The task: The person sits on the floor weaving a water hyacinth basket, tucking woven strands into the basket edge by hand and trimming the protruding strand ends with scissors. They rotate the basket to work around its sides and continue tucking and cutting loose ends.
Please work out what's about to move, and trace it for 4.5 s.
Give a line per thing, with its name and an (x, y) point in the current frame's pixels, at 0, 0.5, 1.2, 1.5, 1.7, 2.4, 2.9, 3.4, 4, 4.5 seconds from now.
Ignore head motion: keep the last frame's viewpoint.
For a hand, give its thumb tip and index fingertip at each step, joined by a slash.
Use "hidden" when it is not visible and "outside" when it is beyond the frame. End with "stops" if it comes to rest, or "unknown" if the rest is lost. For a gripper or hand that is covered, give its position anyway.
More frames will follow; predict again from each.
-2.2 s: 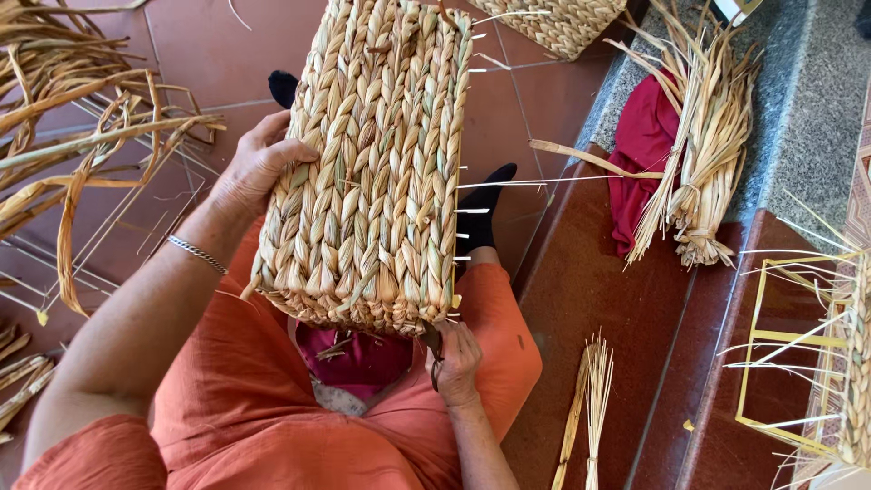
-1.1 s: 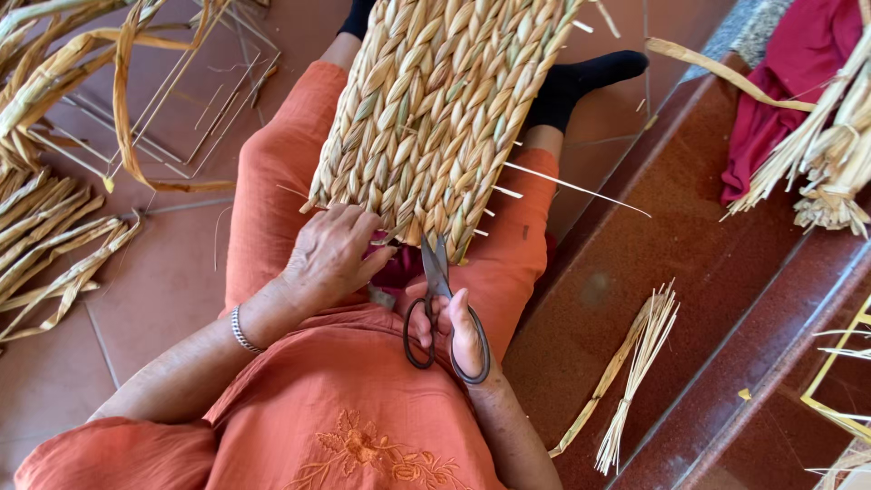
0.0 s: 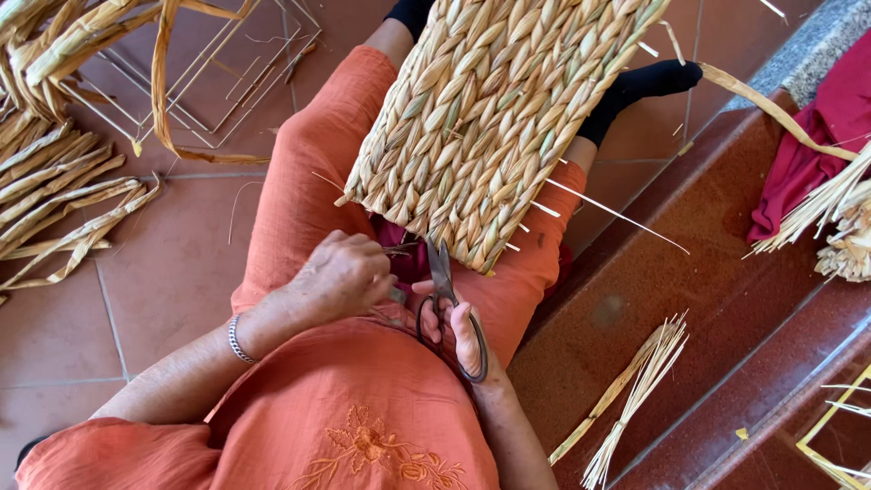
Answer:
woven water hyacinth basket: (501, 106) (510, 85) (509, 84) (506, 81) (506, 78) (524, 73) (519, 94) stops
dark metal scissors: (446, 305) (398, 272) (388, 250) (387, 248) (386, 261) (466, 222) (579, 229) (585, 204) (588, 215) (591, 218)
left hand: (390, 280)/(377, 278) (349, 199)/(334, 195) (351, 202)/(346, 203) (348, 203)/(341, 205) (345, 237)/(347, 230) (446, 141)/(453, 130) (445, 134)/(446, 129) (446, 138)/(444, 130) (450, 133)/(438, 127) (444, 137)/(475, 125)
right hand: (469, 307)/(420, 290) (410, 262)/(371, 267) (402, 230)/(360, 252) (393, 231)/(366, 256) (392, 255)/(363, 254) (498, 197)/(435, 207) (549, 211)/(559, 204) (566, 201)/(584, 185) (569, 212)/(582, 198) (571, 218)/(585, 204)

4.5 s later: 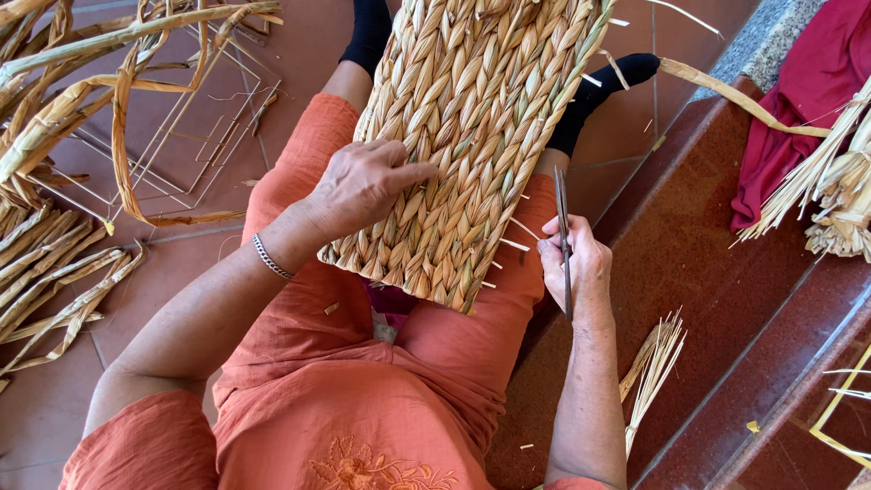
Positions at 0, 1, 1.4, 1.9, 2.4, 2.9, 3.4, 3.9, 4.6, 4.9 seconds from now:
dark metal scissors: (563, 240) (455, 235) (454, 231) (530, 199) (520, 162) (508, 157) (574, 191) (554, 185) (544, 287) (529, 291)
left hand: (405, 182)/(432, 167) (416, 180)/(410, 176) (404, 148)/(404, 147) (476, 134)/(477, 110) (493, 89)/(488, 85) (477, 59)/(477, 65) (546, 120)/(547, 103) (559, 112)/(555, 108) (466, 234)/(473, 226) (468, 238)/(468, 233)
right hand: (544, 241)/(555, 226) (430, 258)/(461, 215) (431, 258)/(466, 216) (514, 222)/(543, 172) (508, 183)/(536, 131) (496, 176)/(527, 132) (544, 208)/(594, 165) (534, 201)/(572, 159) (517, 302)/(555, 266) (506, 309)/(545, 275)

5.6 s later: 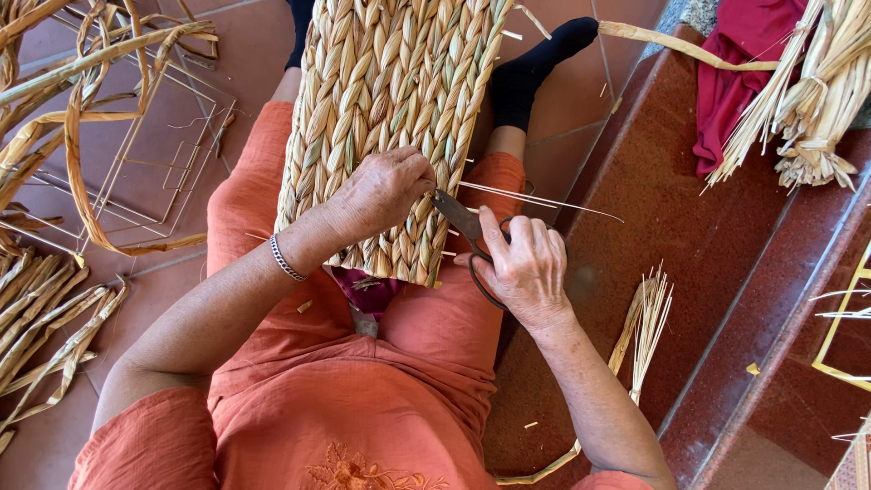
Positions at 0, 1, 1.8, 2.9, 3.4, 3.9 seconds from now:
dark metal scissors: (474, 231) (472, 232) (488, 242) (479, 277) (461, 310) (467, 264)
left hand: (430, 187)/(427, 183) (440, 196)/(434, 191) (407, 170)/(401, 170) (412, 178)/(411, 180) (263, 177)/(252, 163) (316, 201)/(283, 157)
right hand: (468, 260)/(485, 210) (461, 249)/(474, 195) (462, 268)/(493, 209) (455, 292)/(475, 246) (459, 312)/(446, 297) (472, 263)/(457, 247)

